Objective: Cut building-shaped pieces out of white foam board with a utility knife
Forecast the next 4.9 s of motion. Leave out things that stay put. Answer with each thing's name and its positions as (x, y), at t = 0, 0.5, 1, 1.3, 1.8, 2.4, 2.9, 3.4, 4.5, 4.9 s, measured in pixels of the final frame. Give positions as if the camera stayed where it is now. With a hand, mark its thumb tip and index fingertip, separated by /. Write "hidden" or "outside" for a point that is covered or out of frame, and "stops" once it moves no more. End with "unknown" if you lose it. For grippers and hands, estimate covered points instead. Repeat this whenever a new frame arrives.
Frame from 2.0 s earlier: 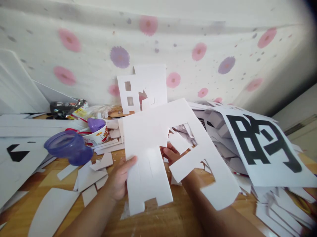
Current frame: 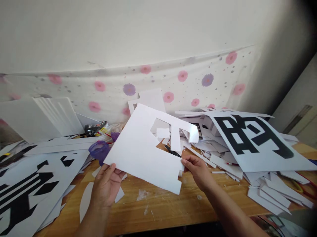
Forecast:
white foam board with cutouts: (151, 146) (161, 165) (150, 145) (138, 141) (131, 138) (159, 160) (159, 161) (159, 161) (153, 167) (151, 171)
black utility knife: (174, 152) (174, 152) (176, 154) (178, 155) (166, 179) (220, 160) (224, 169) (204, 161) (212, 189) (207, 183)
left hand: (118, 162)/(115, 157) (132, 168)/(131, 165) (136, 165)/(134, 161) (125, 162)/(125, 158) (116, 164)/(118, 157) (151, 176)/(148, 171) (148, 198)/(147, 183) (146, 184)/(146, 174) (150, 187)/(153, 179) (168, 213)/(168, 190)
right hand: (180, 159)/(180, 163) (193, 160)/(191, 159) (185, 159)/(183, 153) (180, 160)/(177, 155) (177, 184)/(167, 175) (219, 163)/(218, 154) (209, 167)/(212, 158) (191, 163)/(188, 153) (196, 178)/(197, 171) (177, 172)/(182, 169)

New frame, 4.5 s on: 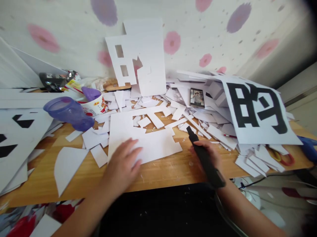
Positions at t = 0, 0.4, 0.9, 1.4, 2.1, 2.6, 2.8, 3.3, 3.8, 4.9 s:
black utility knife: (205, 158) (197, 151) (176, 160) (166, 158) (164, 165) (163, 168) (163, 168) (184, 137) (177, 130) (181, 132)
left hand: (139, 157)/(142, 148) (157, 177)/(159, 158) (158, 182)/(157, 159) (154, 175)/(158, 161) (157, 177)/(159, 161) (155, 176)/(159, 161) (155, 175)/(159, 162) (160, 186)/(159, 162) (163, 174)/(165, 160) (162, 173)/(166, 162)
right hand: (192, 149)/(194, 143) (174, 144)/(180, 141) (162, 150)/(166, 148) (158, 150)/(159, 147) (157, 154)/(154, 149) (160, 156)/(156, 154) (160, 156)/(156, 154) (176, 141)/(180, 131) (168, 132)/(172, 136) (168, 136)/(171, 139)

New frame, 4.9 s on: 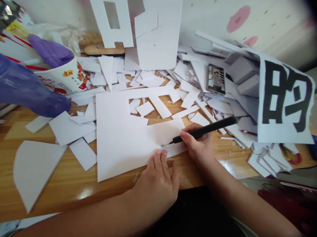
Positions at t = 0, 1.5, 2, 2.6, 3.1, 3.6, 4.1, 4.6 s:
black utility knife: (203, 130) (219, 120) (197, 122) (196, 121) (198, 120) (202, 120) (211, 118) (224, 117)
left hand: (168, 175)/(174, 164) (170, 188)/(174, 161) (171, 185)/(172, 157) (170, 175)/(173, 158) (175, 181)/(175, 159) (174, 184)/(174, 154) stops
right hand: (179, 132)/(183, 135) (196, 119)/(201, 122) (173, 123)/(179, 125) (172, 124)/(178, 125) (174, 122)/(180, 124) (180, 121)/(185, 123) (188, 118)/(194, 122) (202, 113)/(205, 117)

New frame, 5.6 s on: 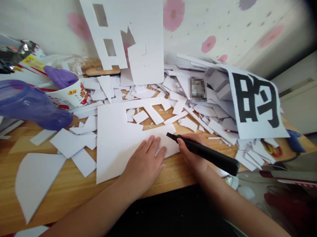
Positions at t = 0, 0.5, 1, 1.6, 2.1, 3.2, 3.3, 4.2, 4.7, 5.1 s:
white foam board with cutouts: (134, 134) (134, 134) (134, 134) (134, 134) (134, 134) (128, 124) (132, 120) (157, 129) stops
black utility knife: (203, 151) (195, 160) (196, 169) (202, 174) (224, 150) (256, 151) (260, 151) (205, 164) (197, 166) (194, 178)
left hand: (161, 161)/(165, 148) (158, 158)/(164, 148) (159, 157)/(164, 149) (159, 156)/(163, 148) (135, 156)/(136, 144) (99, 156)/(95, 146) (108, 153)/(105, 143) (160, 190)/(158, 159) (156, 175)/(159, 159) (156, 171)/(161, 159)
right hand: (179, 140)/(181, 137) (172, 144)/(176, 142) (174, 149)/(178, 150) (177, 153)/(180, 153) (202, 136)/(204, 132) (236, 138)/(233, 132) (238, 137)/(235, 132) (177, 151)/(177, 146) (171, 152)/(171, 149) (169, 156)/(169, 152)

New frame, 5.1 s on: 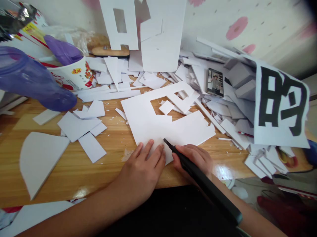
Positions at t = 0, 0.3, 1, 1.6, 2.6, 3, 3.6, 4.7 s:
black utility knife: (203, 180) (205, 185) (212, 193) (227, 145) (208, 130) (206, 129) (216, 124) (227, 128)
left hand: (159, 165)/(166, 154) (159, 165)/(165, 154) (158, 163)/(165, 153) (158, 165)/(165, 155) (158, 166)/(170, 155) (157, 165)/(168, 154) (155, 164)/(168, 154) (164, 160)/(169, 152)
right hand: (175, 153)/(177, 149) (178, 156)/(179, 153) (182, 163)/(181, 158) (210, 145)/(200, 132) (181, 133)/(186, 137) (180, 133)/(187, 137) (190, 127)/(196, 132) (211, 126)/(213, 132)

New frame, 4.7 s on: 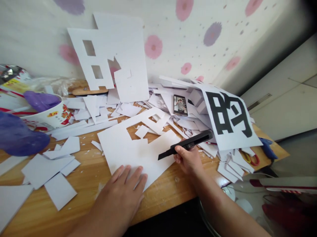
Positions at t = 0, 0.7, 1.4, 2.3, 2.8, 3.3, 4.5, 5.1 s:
white foam board with cutouts: (140, 145) (140, 145) (140, 145) (140, 145) (140, 145) (140, 145) (140, 145) (144, 150)
black utility knife: (187, 144) (190, 164) (187, 169) (188, 184) (191, 188) (195, 186) hidden (177, 147)
left hand: (142, 188)/(147, 177) (147, 182)/(152, 171) (146, 181)/(155, 172) (145, 179)/(155, 172) (145, 180)/(154, 172) (145, 179)/(155, 172) (148, 184)/(155, 175) (155, 204)/(157, 190)
right hand: (175, 145)/(180, 149) (166, 157)/(170, 151) (163, 159)/(165, 155) (166, 167)/(165, 162) (169, 170)/(167, 164) (171, 170)/(169, 163) unknown

